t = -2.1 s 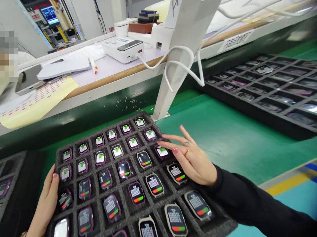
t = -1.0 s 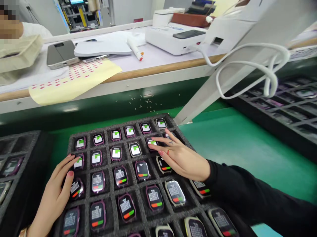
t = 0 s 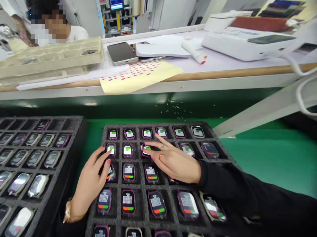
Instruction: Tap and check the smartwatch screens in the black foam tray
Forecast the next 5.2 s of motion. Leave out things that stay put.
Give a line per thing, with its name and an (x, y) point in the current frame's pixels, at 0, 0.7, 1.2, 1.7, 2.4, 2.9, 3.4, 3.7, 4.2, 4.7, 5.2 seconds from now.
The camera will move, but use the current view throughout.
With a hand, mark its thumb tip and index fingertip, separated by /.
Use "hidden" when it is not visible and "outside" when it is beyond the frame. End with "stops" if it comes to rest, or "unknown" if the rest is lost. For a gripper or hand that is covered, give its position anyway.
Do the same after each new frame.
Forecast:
left hand: (107, 163)/(110, 152) (106, 163)/(109, 151) (106, 162)/(105, 147) (106, 161)/(98, 144) (105, 161)/(101, 146) (104, 160)/(102, 145) (103, 158)/(101, 145) (103, 157)/(100, 145) (103, 155)/(101, 144) (103, 154)/(101, 144) (103, 152)/(102, 144)
right hand: (154, 157)/(143, 154) (132, 155)/(123, 154) (135, 139)/(126, 136) (123, 138)/(118, 140) (128, 134)/(121, 135) (141, 135)/(133, 138) (152, 133)/(151, 143) (157, 135)/(153, 144) (153, 134)/(145, 135) (168, 134)/(158, 133) (196, 132)/(180, 131)

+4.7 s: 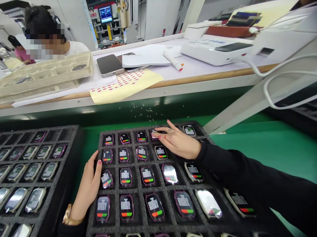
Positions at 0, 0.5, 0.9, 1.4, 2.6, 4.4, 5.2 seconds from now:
black foam tray of lit smartwatches: (158, 174) (158, 174) (158, 174) (157, 174) (155, 173) hidden (151, 157)
right hand: (160, 136)/(152, 136) (185, 133)/(172, 133) (191, 132)/(176, 130) (207, 131)/(190, 128) (220, 137)/(204, 135) outside/(300, 230) unknown

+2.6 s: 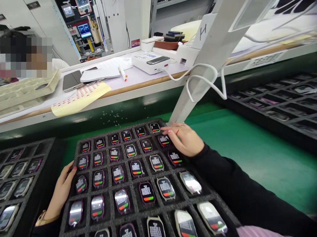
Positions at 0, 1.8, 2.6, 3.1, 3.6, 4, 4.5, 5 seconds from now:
black foam tray of lit smartwatches: (127, 171) hidden (122, 157) stops
right hand: (167, 131)/(160, 132) (230, 213)/(205, 193) unknown

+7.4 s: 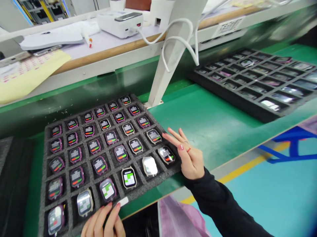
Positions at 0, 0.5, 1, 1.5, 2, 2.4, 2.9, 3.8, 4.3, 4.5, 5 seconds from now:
left hand: (111, 209)/(116, 205) (111, 210)/(116, 206) (111, 210)/(116, 206) (110, 211)/(117, 206) (111, 212)/(116, 207) (110, 212)/(116, 206) (110, 218)/(118, 207) (110, 221)/(118, 210) (109, 228)/(118, 213) (113, 228)/(120, 214) (121, 224)/(122, 216)
right hand: (180, 147)/(167, 135) (175, 147)/(170, 132) (170, 151)/(163, 135) (168, 153)/(165, 134) (168, 155)/(160, 137) (157, 167)/(145, 148) (144, 170)/(129, 155) (111, 187)/(91, 176) (89, 199)/(76, 188) (77, 204)/(65, 192) (51, 217)/(40, 208)

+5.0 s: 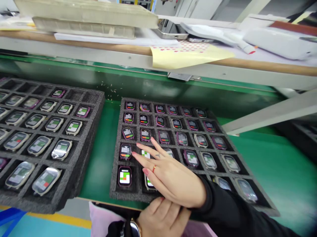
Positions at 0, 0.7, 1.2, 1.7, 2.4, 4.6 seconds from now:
left hand: (183, 217)/(187, 211) (184, 216)/(188, 209) (182, 211)/(188, 206) (180, 210)/(188, 205) (179, 205)/(189, 204) (189, 170)/(194, 155)
right hand: (145, 169)/(129, 155) (138, 143)/(127, 137) (159, 143)/(146, 138) (163, 144)/(150, 138) (190, 150)/(173, 146) (243, 150)/(235, 141)

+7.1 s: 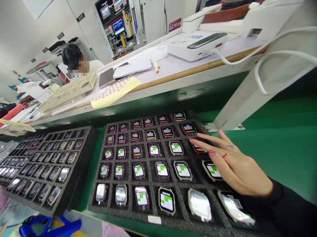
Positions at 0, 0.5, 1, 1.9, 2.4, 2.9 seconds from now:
right hand: (209, 153)/(189, 144) (209, 151)/(190, 141) (208, 138)/(211, 123) (208, 139)/(206, 124) (205, 136)/(203, 125) (212, 168)/(216, 139)

